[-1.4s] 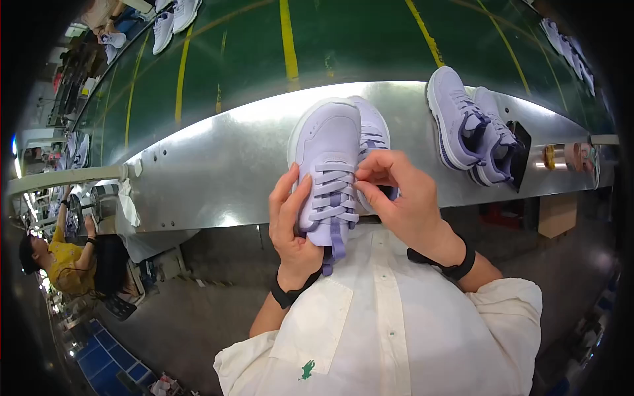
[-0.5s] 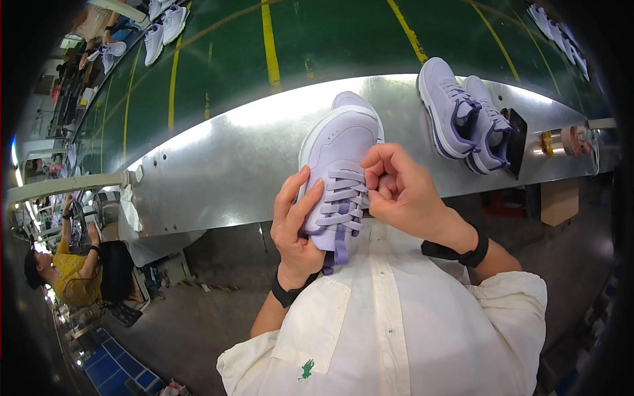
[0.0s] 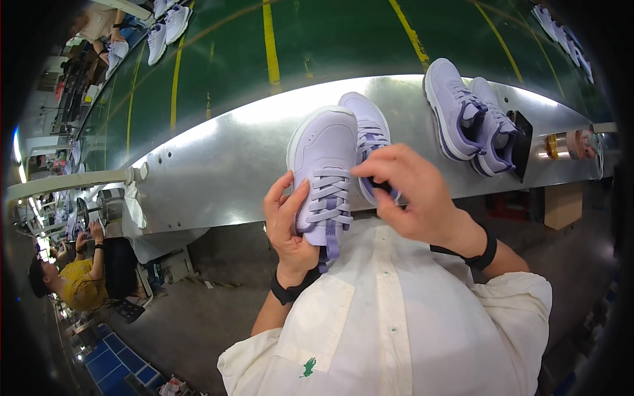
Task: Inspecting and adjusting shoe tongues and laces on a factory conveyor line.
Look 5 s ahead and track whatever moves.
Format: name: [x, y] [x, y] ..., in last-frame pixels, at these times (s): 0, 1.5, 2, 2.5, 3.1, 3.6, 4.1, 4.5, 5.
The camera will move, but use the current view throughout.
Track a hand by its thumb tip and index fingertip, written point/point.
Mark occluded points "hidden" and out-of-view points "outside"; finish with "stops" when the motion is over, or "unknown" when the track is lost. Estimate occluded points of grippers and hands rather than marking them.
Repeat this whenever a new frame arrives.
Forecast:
lavender sneaker: [323, 176] [192, 52] [184, 62] stops
lavender sneaker: [369, 139] [215, 42] [207, 51] stops
lavender sneaker: [176, 23] [176, 23] [176, 23] [165, 53] [214, 4] [363, 119] [361, 128] stops
lavender sneaker: [157, 43] [157, 43] [157, 43] [147, 58] [226, 17] [416, 95] [416, 95] [416, 95] [423, 109]
lavender sneaker: hidden outside outside outside outside outside outside outside [277, 31]
lavender sneaker: hidden outside outside outside outside outside outside outside [307, 11]
left hand: [320, 211]/[306, 183] [193, 60]/[197, 62] [179, 26]/[163, 18] [168, 51]/[154, 50] [213, 50]/[207, 24] [349, 138]/[377, 139] outside outside [279, 31]/[289, 25]
right hand: [384, 193]/[366, 177] [338, 112]/[334, 108] [331, 123]/[342, 134] [326, 119]/[334, 133] [348, 122]/[343, 120] [428, 195]/[421, 190] [404, 185]/[389, 157] [409, 187]/[384, 167] [400, 197]/[378, 166]

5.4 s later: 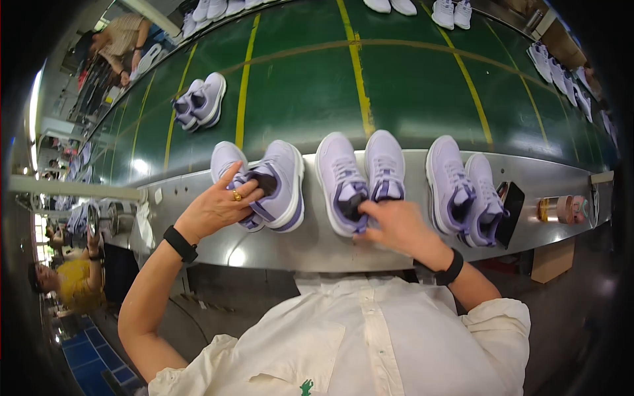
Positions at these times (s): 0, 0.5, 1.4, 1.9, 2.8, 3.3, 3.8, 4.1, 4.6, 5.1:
lavender sneaker: [342, 183] [352, 202] [352, 216] [355, 217] [349, 216] [344, 218] stops
lavender sneaker: [385, 173] [392, 199] [412, 180] stops
lavender sneaker: [232, 178] [252, 218] stops
lavender sneaker: [279, 184] [290, 204] stops
left hand: [238, 209]/[245, 206] [311, 262]/[310, 245] [331, 244]/[339, 217] [330, 247]/[339, 224] [350, 242]/[348, 217] [343, 244]/[347, 245] [338, 245]/[356, 231] [342, 244]/[359, 231] [346, 245]/[358, 233] [357, 237]/[356, 227]
right hand: [359, 236]/[364, 212] [356, 252]/[358, 230] [364, 251]/[366, 240] [366, 244]/[370, 235] [364, 246]/[369, 220] [370, 237]/[370, 210] [367, 237]/[369, 213] [368, 238]/[367, 215] [366, 241]/[366, 219] [362, 234]/[364, 217]

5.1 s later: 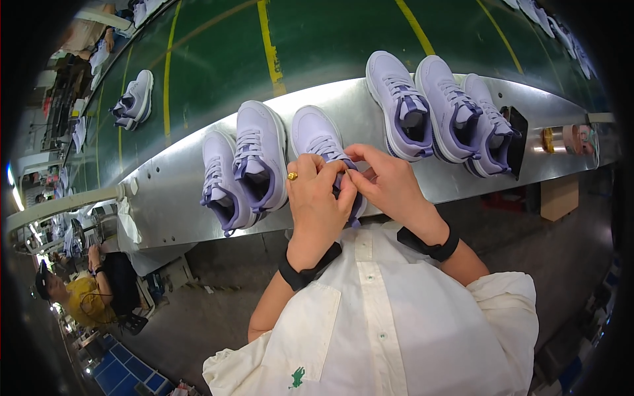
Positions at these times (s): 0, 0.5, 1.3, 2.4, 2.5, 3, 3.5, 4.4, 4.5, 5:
lavender sneaker: [323, 156] [324, 157] [324, 158] [325, 167] [325, 167] [329, 160] [326, 136] [323, 119] stops
lavender sneaker: [399, 105] [399, 105] [399, 105] [399, 105] [399, 105] [399, 105] [375, 133] [372, 123] stops
left hand: [344, 179]/[341, 166] [343, 187]/[340, 185] [342, 193]/[346, 191] [334, 201]/[306, 167] [332, 200]/[307, 168] [334, 196]/[310, 162] [324, 170]/[308, 140] [357, 150]/[357, 131] stops
right hand: [351, 174]/[349, 153] [356, 166]/[357, 158] [348, 177]/[347, 158] [366, 185]/[351, 152] [365, 186]/[350, 155] [425, 158]/[419, 137] [384, 211]/[387, 187] [385, 162]/[382, 145] [387, 158]/[379, 138] [378, 159]/[372, 147]

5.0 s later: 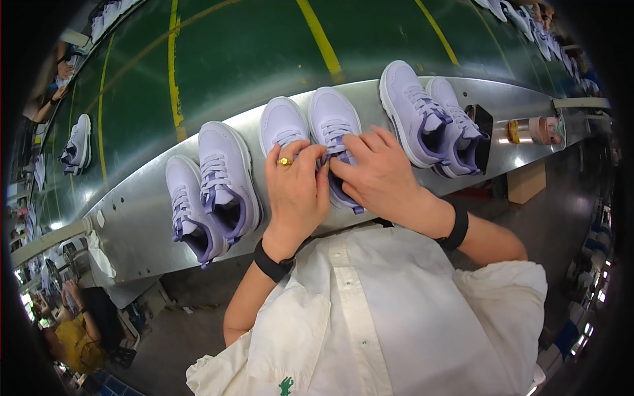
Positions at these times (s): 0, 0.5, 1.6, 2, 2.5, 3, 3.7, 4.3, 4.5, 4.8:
lavender sneaker: [285, 137] [285, 137] [285, 137] [285, 137] [285, 137] [285, 137] [292, 156] [291, 156] [291, 154] [292, 142]
small black thread snips: hidden [482, 115] [407, 135] [373, 146] [352, 153] [358, 151] [349, 152] [350, 151] [352, 153] [372, 151]
left hand: [323, 169]/[321, 150] [318, 173]/[320, 154] [315, 179]/[316, 163] [329, 170]/[327, 147] [328, 171]/[326, 155] [326, 174]/[325, 159] [319, 226]/[320, 209] [336, 226]/[333, 196] [349, 225]/[343, 187] [351, 201]/[334, 172]
right hand: [347, 176]/[339, 164] [343, 178]/[334, 162] [476, 103]/[479, 98] [383, 162]/[389, 150] [353, 162]/[367, 150] [357, 159]/[368, 154] [350, 160]/[365, 151] [350, 158]/[364, 150] [354, 160]/[368, 153] [371, 157]/[382, 152]

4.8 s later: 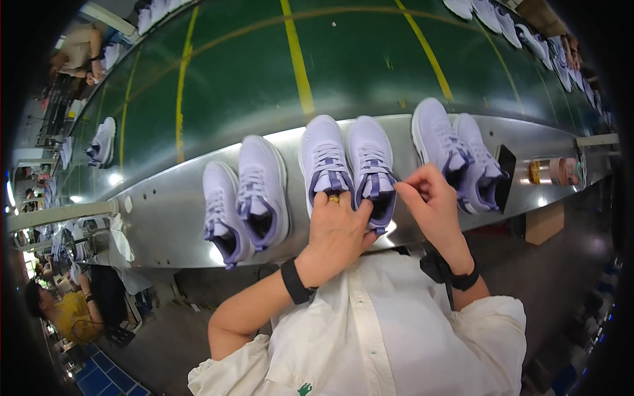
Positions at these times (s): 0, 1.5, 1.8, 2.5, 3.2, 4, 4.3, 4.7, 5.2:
lavender sneaker: [327, 165] [189, 90] stops
lavender sneaker: [372, 168] [217, 78] stops
lavender sneaker: [224, 212] [265, 201] [292, 186] stops
lavender sneaker: [262, 192] [309, 191] [343, 200] [343, 194] [345, 193] [345, 191] [347, 193] [348, 192] [369, 158]
small black thread snips: [398, 182] [352, 222] [394, 241] [374, 205] [376, 209] [380, 207] [394, 222] [390, 234] [420, 192]
left hand: [374, 227]/[362, 198] [281, 235]/[245, 209] [308, 219]/[293, 195] [329, 218]/[330, 201] [333, 226]/[336, 216] [340, 225]/[334, 197] [344, 227]/[332, 194] [338, 238]/[332, 208] [293, 216]/[285, 198]
right hand: [397, 188]/[407, 185] [343, 233]/[334, 217] [375, 247]/[370, 233] [368, 213]/[370, 195] [368, 211]/[373, 196] [367, 208]/[360, 197] [372, 219]/[368, 196] [371, 233]/[366, 201] [399, 193]/[385, 169]

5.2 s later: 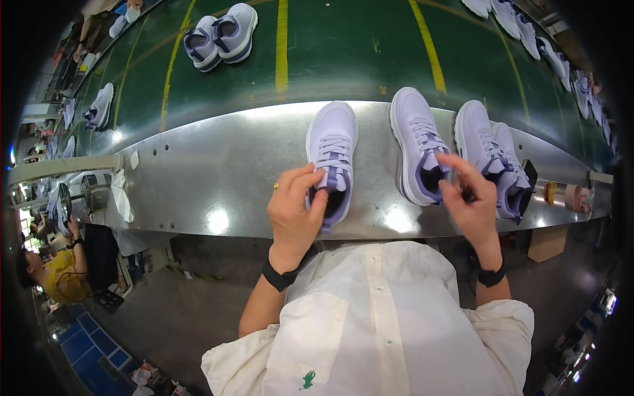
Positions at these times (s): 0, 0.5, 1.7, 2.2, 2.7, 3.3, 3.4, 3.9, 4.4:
lavender sneaker: [332, 160] [335, 164] [345, 166] [345, 154] [336, 118] [285, 7] stops
lavender sneaker: [419, 146] [419, 144] [419, 144] [411, 144] [376, 136] [319, 15] stops
lavender sneaker: [478, 145] [478, 145] [478, 145] [478, 145] [478, 145] [478, 149] [474, 147] [392, 191] [381, 177]
small black thread snips: [463, 190] [352, 205] [379, 183] [449, 168] [466, 178] [484, 189] [477, 192] [460, 204] [438, 218]
left hand: [324, 193]/[320, 172] [340, 199]/[328, 154] [344, 199]/[345, 177] [371, 220]/[381, 192] [372, 194]/[366, 169] [407, 131]/[409, 99] [428, 160]/[425, 130] [370, 215]/[367, 169] [360, 213]/[369, 176]
right hand: [440, 187]/[432, 160] [354, 212]/[344, 187] [365, 180]/[372, 168] [439, 163]/[435, 145] [408, 166]/[398, 149] [482, 191]/[487, 179] [470, 189]/[473, 180] [398, 251]/[394, 239] [417, 223]/[419, 203]

